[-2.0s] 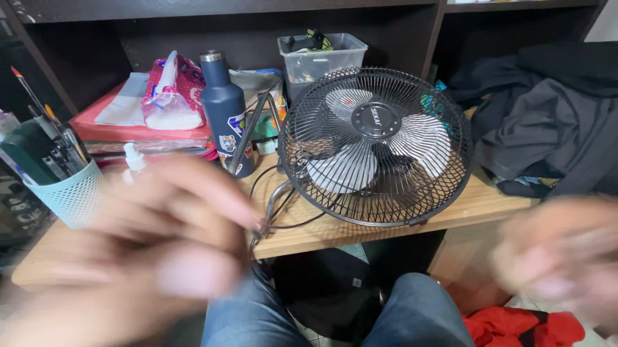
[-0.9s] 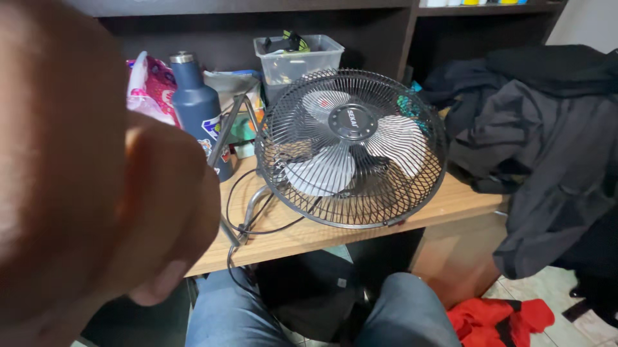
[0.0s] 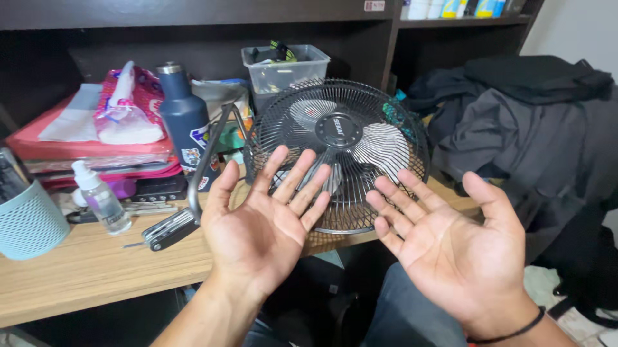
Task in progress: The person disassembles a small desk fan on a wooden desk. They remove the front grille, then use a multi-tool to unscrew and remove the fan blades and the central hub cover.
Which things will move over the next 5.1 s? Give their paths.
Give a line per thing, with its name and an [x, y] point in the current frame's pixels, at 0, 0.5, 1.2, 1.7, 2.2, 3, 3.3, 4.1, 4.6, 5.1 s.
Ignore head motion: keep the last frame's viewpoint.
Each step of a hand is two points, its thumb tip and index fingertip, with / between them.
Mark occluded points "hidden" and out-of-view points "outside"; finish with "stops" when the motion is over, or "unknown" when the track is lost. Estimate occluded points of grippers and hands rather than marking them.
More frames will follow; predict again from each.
black desk fan with metal stand: [335, 152] [335, 152] [335, 152] [335, 152] [346, 153] [348, 158] [346, 154] [351, 161] [356, 168] [359, 125]
left hand: [229, 166]/[285, 150] [229, 154]/[277, 141] [253, 158]/[283, 152] [253, 163]/[248, 154] [295, 192]/[266, 182] [318, 180]/[284, 173] [320, 190]/[285, 166] [322, 189]/[290, 163] [334, 193]/[259, 143] [311, 106]/[287, 100]
right hand: [472, 177]/[401, 176] [455, 160]/[396, 162] [411, 169]/[382, 170] [420, 188]/[431, 177] [399, 203]/[394, 213] [405, 223]/[411, 212] [393, 230]/[403, 220] [409, 213]/[406, 223] [408, 196]/[391, 208] [409, 125]/[413, 120]

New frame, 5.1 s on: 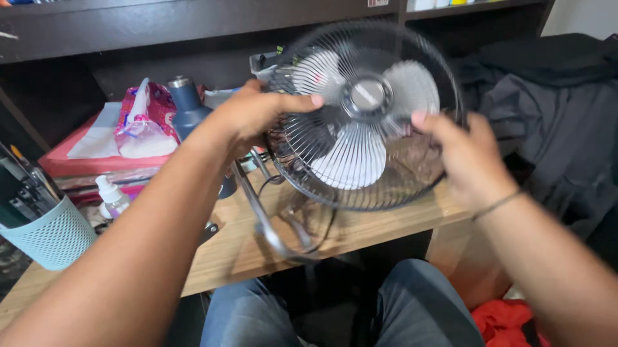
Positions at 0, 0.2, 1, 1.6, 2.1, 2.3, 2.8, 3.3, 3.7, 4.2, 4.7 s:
black desk fan with metal stand: [360, 120] [347, 83] [306, 114] [297, 115] [297, 118] [296, 118] [295, 119] [301, 117] [298, 111] [303, 112] [314, 107]
left hand: [313, 104]/[292, 100] [303, 117]/[265, 94] [255, 122]/[206, 99] [341, 104]/outside [339, 108]/outside [338, 110]/outside [338, 114]/outside [340, 110]/outside [335, 106]/outside [269, 63]/[217, 8] [224, 98]/[218, 84]
right hand: [418, 118]/[424, 113] [408, 70]/[431, 22] [368, 93]/[387, 32] [387, 79]/[386, 70] [383, 67]/[365, 74] [378, 72]/[387, 77] [379, 73]/[395, 79] [377, 69]/[383, 79] [380, 78]/[402, 73] [394, 76]/[407, 72] [410, 67]/[407, 74]

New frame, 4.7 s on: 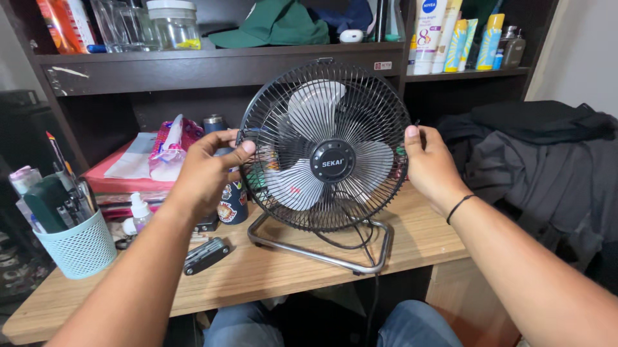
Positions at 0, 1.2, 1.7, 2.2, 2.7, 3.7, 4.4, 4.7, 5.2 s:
black desk fan with metal stand: [326, 159] [326, 155] [325, 156] [313, 161] [314, 164] [309, 170] [320, 161] stops
left hand: [252, 148]/[246, 136] [249, 134]/[249, 145] [250, 135]/[251, 143] [239, 136]/[247, 148] [243, 158]/[239, 148] [275, 183]/[244, 158] [230, 162]/[235, 128] [231, 154]/[248, 104] [236, 154]/[239, 146]
right hand: [408, 129]/[407, 134] [339, 137]/[377, 63] [336, 138]/[375, 62] [320, 146]/[368, 66] [227, 154]/[225, 138] [233, 184]/[238, 157] [268, 162]/[267, 117] [270, 194]/[270, 109] [266, 196]/[271, 107]

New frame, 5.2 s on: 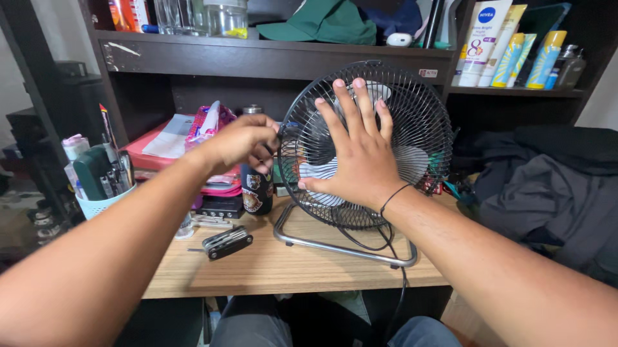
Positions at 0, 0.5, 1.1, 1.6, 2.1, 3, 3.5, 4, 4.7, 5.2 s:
black desk fan with metal stand: [365, 158] [365, 157] [364, 155] [371, 152] [369, 150] [376, 141] [374, 167] [367, 186] [361, 188] [364, 183]
left hand: [278, 142]/[280, 134] [287, 139]/[282, 146] [298, 136]/[301, 139] [300, 119]/[299, 137] [267, 104]/[261, 108] [336, 137]/[320, 149] [338, 135]/[327, 166] [334, 153]/[324, 187] [372, 236]/[367, 174] [376, 229]/[367, 167]
right hand: [303, 185]/[321, 99] [305, 184]/[321, 99] [306, 200]/[329, 97] [402, 156]/[422, 148] [402, 161]/[428, 152] [430, 136]/[429, 143] [426, 141]/[411, 162] [414, 163]/[405, 186] [417, 166]/[412, 188] [394, 237]/[416, 245]

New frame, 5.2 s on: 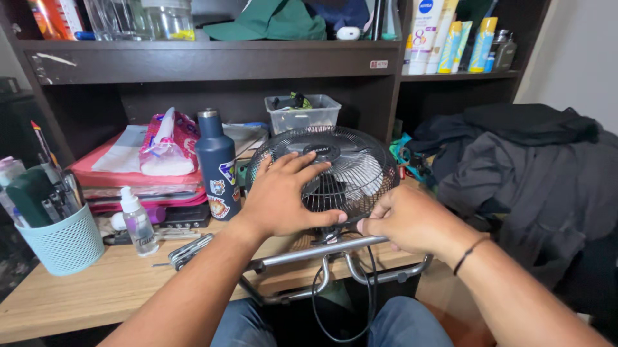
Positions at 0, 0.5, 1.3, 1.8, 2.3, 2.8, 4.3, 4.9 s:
black desk fan with metal stand: [323, 179] [317, 182] [322, 187] stops
left hand: [340, 224]/[325, 163] [343, 224]/[323, 166] [347, 222]/[324, 171] [349, 225]/[329, 172] [343, 226]/[320, 177] [348, 223]/[316, 177] [354, 219]/[321, 179] [352, 219]/[318, 178]
right hand: [358, 229]/[379, 232] [345, 234]/[367, 240] [354, 238]/[361, 244] [369, 233]/[377, 223] [378, 225]/[360, 234] [369, 226]/[359, 230] [375, 228]/[365, 233] [372, 231]/[366, 235]

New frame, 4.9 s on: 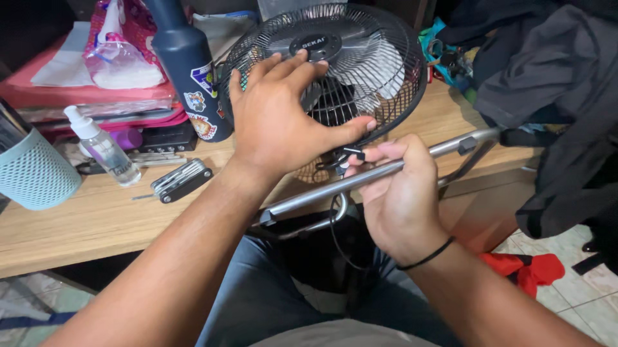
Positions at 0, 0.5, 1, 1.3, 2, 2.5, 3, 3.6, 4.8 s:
black desk fan with metal stand: [323, 82] [332, 75] [339, 80] [336, 80] [338, 84] [339, 81] [339, 81] [331, 75] [319, 65]
left hand: [367, 127]/[318, 68] [337, 160]/[333, 57] [285, 48]/[251, 33] [272, 47]/[276, 59] [221, 48]/[239, 55] [221, 44]/[236, 58] [220, 77]/[238, 31] [224, 88]/[228, 25] [208, 84]/[225, 18]
right hand: [393, 143]/[384, 149] [400, 167]/[377, 168] [448, 19]/[431, 36] [406, 45]/[389, 56] [434, 32]/[415, 54] [422, 31]/[403, 48] [362, 42]/[379, 9] [302, 119]/[288, 23] [288, 142]/[272, 21]

